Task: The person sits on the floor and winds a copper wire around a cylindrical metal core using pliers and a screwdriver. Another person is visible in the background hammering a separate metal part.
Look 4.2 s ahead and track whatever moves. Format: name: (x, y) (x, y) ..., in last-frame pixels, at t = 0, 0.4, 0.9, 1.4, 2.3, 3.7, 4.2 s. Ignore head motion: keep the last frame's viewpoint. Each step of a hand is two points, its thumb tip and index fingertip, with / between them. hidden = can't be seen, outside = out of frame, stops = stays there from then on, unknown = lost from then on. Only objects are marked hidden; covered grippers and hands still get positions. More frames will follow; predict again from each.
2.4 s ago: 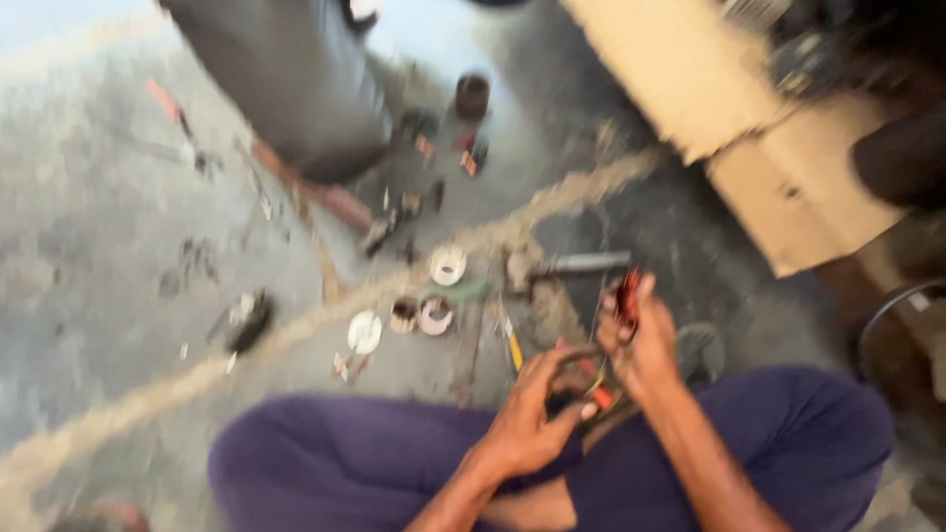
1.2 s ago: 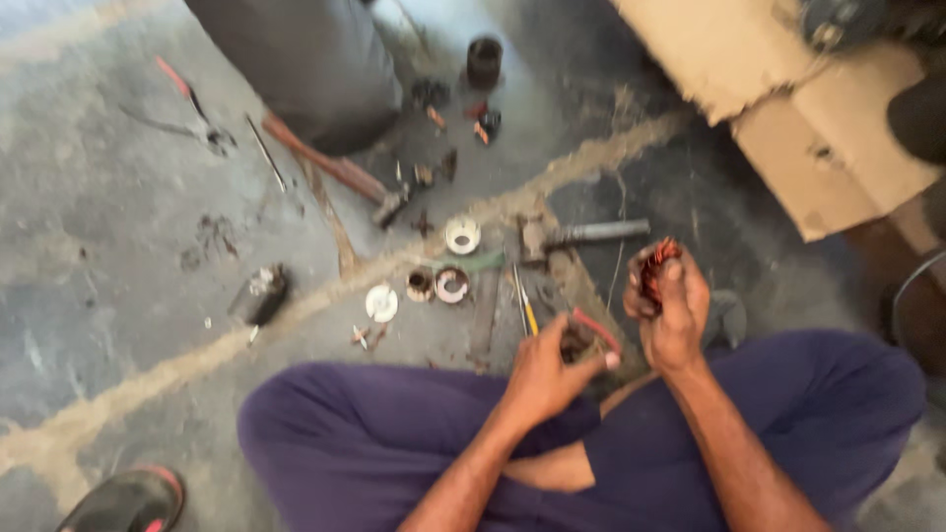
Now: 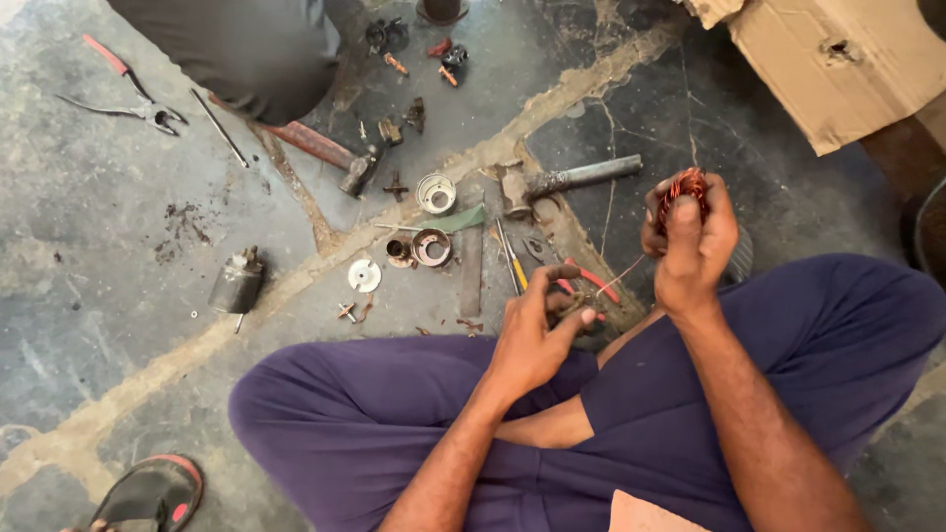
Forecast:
copper wire bundle: (683, 198) (687, 174) (775, 162) (759, 148) (496, 370) (546, 356) (596, 233)
small flanged coil spool: (582, 312) (593, 320) (574, 335) (567, 339) (384, 253) (478, 273) (524, 281)
left hand: (590, 309)/(576, 271) (606, 330)/(608, 284) (566, 350)/(570, 285) (548, 352)/(563, 300) (385, 261)/(371, 238) (470, 264)/(477, 253) (516, 294)/(512, 258)
right hand: (688, 198)/(669, 192) (696, 168)/(675, 180) (812, 154)/(757, 161) (746, 136)/(740, 152) (507, 404)/(491, 360) (571, 354)/(535, 339) (599, 241)/(591, 215)

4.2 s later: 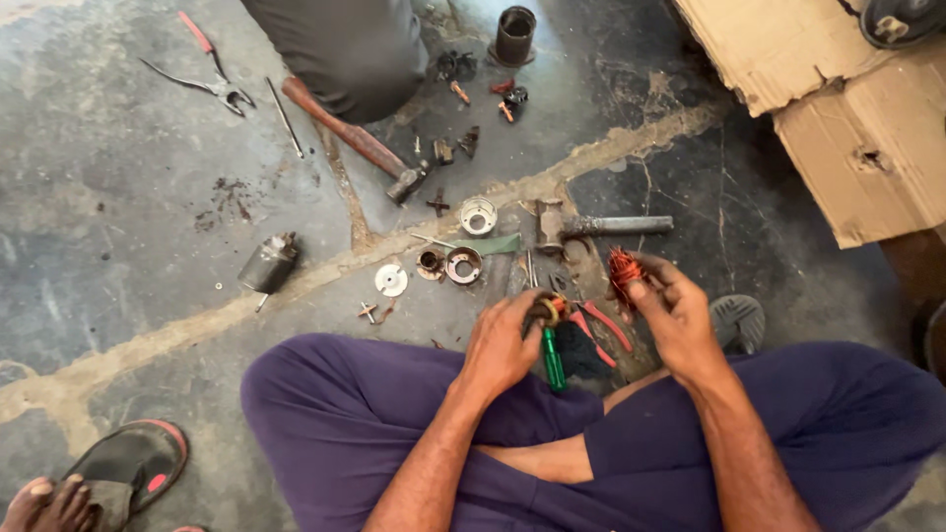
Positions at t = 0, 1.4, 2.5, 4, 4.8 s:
copper wire bundle: (627, 276) (597, 303) (539, 353) (530, 302) (505, 310)
small flanged coil spool: (550, 310) (521, 295) (550, 277) (602, 283) (567, 297)
left hand: (541, 321)/(542, 287) (526, 288)/(518, 274) (481, 278)/(498, 273) (535, 308)/(535, 286) (498, 291)/(506, 281)
right hand: (629, 284)/(622, 259) (622, 306)/(595, 281) (550, 369)/(533, 335) (587, 298)/(602, 260) (558, 314)/(576, 284)

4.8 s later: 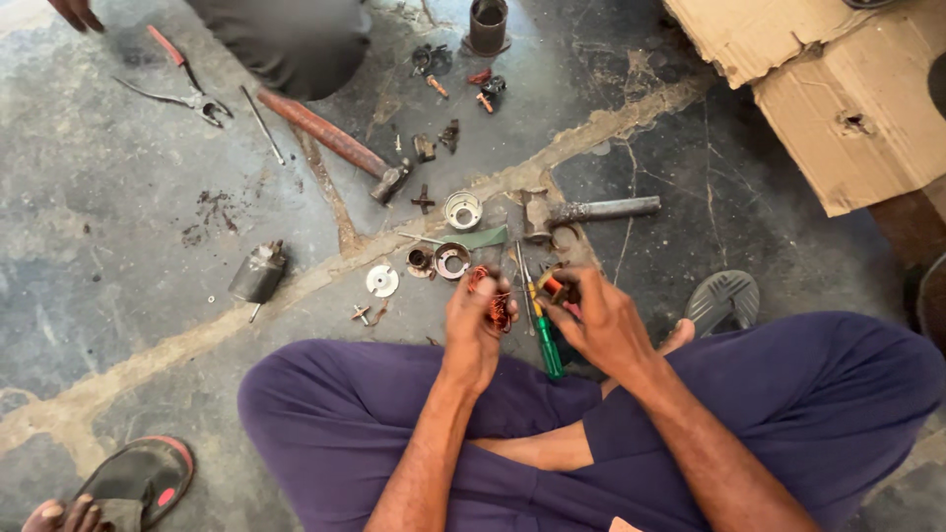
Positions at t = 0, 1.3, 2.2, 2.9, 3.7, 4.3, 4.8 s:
copper wire bundle: (494, 303) (470, 281) (499, 314) (492, 312) (512, 310) (528, 342) (488, 290)
small flanged coil spool: (556, 287) (534, 334) (536, 293) (526, 323) (550, 316) (534, 310) (519, 346)
left hand: (485, 284)/(494, 273) (498, 277)/(471, 270) (470, 286)/(487, 298) (459, 289)/(463, 300) (503, 285)/(488, 286) (506, 301)/(509, 314) (473, 262)/(467, 269)
right hand: (547, 304)/(564, 273) (536, 356)/(538, 323) (531, 314)/(538, 274) (522, 345)/(525, 312) (543, 338)/(548, 301) (544, 331)/(537, 288) (526, 356)/(518, 325)

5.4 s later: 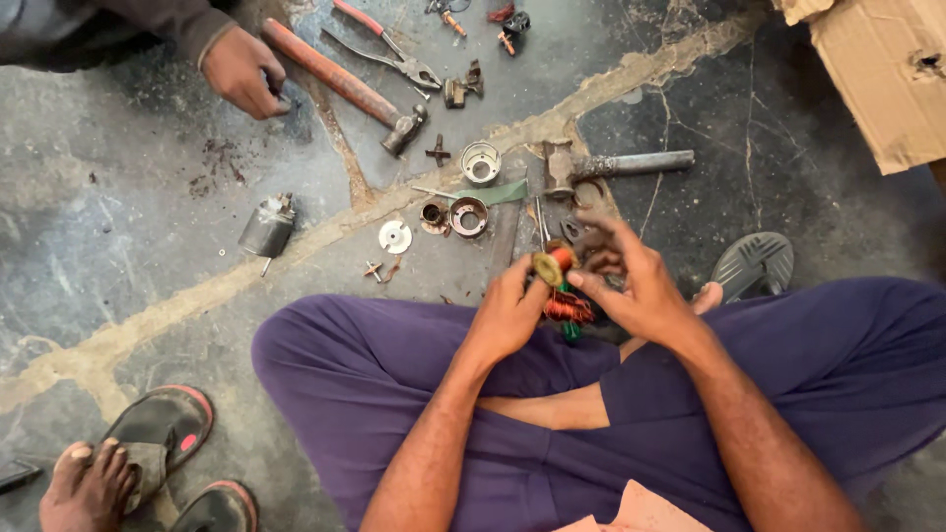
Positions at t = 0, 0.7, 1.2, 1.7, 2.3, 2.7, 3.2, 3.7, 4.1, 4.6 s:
copper wire bundle: (568, 307) (582, 249) (585, 240) (590, 221) (523, 302) (606, 239) (605, 241) (604, 244) (592, 237) (539, 299)
small flanged coil spool: (554, 265) (546, 283) (550, 274) (569, 272) (505, 233) (560, 248) (540, 263) (554, 248) (571, 270) (534, 241)
left hand: (545, 271)/(547, 265) (536, 259)/(539, 244) (563, 294)/(541, 265) (567, 279)/(564, 271) (516, 245)/(502, 240) (556, 259)/(541, 252) (542, 262)/(531, 259) (556, 257)/(539, 251) (583, 292)/(570, 278) (523, 244)/(517, 239)
right hand: (574, 278)/(579, 226) (572, 263)/(584, 232) (576, 258)/(589, 211) (594, 237)/(601, 190) (536, 306)/(524, 278) (643, 234)/(611, 205) (552, 276)/(554, 259) (632, 238)/(598, 226) (616, 228)/(608, 215) (562, 280)/(538, 277)

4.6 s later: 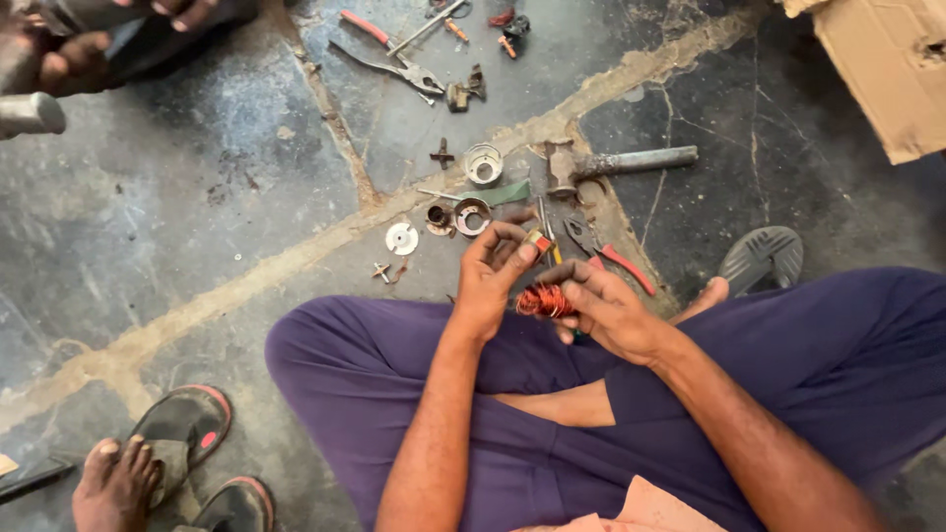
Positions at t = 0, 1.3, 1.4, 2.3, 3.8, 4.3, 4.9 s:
copper wire bundle: (544, 301) (534, 256) (535, 257) (531, 261) (542, 268) (567, 271) (543, 268)
small flanged coil spool: (538, 244) (575, 252) (583, 251) (566, 284) (583, 264) hidden hidden
left hand: (528, 246)/(522, 242) (529, 249)/(532, 233) (524, 250)/(532, 235) (547, 261)/(539, 250) (567, 263)/(550, 250) (586, 278)/(566, 256) (561, 264)/(543, 248)
right hand: (566, 282)/(542, 279) (575, 257)/(572, 227) (575, 254)/(574, 232) (553, 290)/(557, 255) (581, 255)/(571, 256) (583, 252)/(572, 261) (571, 248)/(585, 242)

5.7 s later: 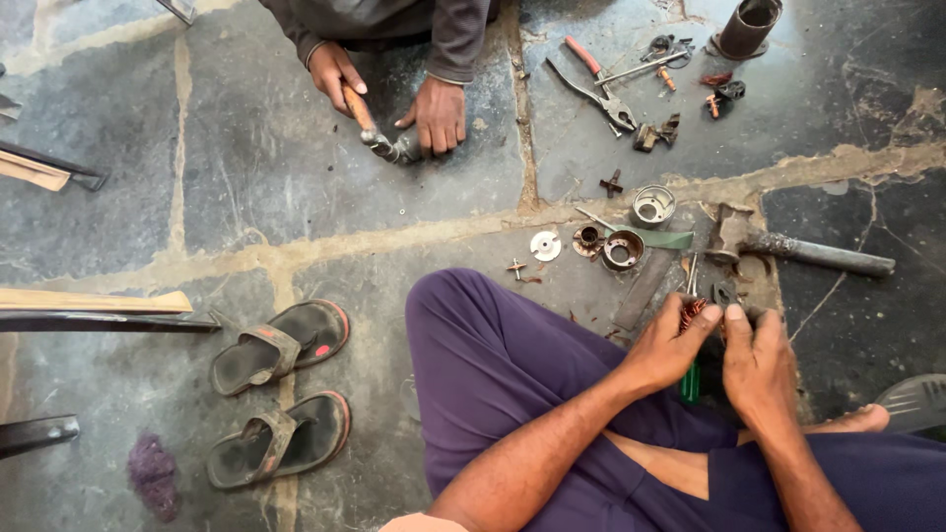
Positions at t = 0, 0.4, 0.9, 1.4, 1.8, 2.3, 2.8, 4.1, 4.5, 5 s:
copper wire bundle: (693, 313) (687, 317) (677, 314) (670, 288) (715, 333) (678, 358) (708, 352) (695, 352) (692, 349) (677, 312)
small flanged coil spool: hidden hidden (715, 332) (716, 335) (753, 328) (787, 313) (814, 313) (785, 320) (791, 317) (773, 321)
left hand: (713, 311)/(696, 310) (716, 310)/(693, 316) (695, 295)/(696, 305) (688, 282)/(682, 280) (731, 335)/(716, 320) (654, 282)/(666, 297) (725, 349)/(716, 336) (694, 325)/(702, 329) (686, 317)/(695, 321) (646, 280)/(677, 297)
right hand: (736, 309)/(744, 319) (730, 316)/(730, 329) (730, 311)/(717, 319) (692, 331)/(691, 319) (773, 307)/(750, 318) (817, 297)/(778, 308) (857, 299)/(799, 303) (826, 305)/(779, 308) (834, 305)/(784, 303) (809, 306)/(761, 310)

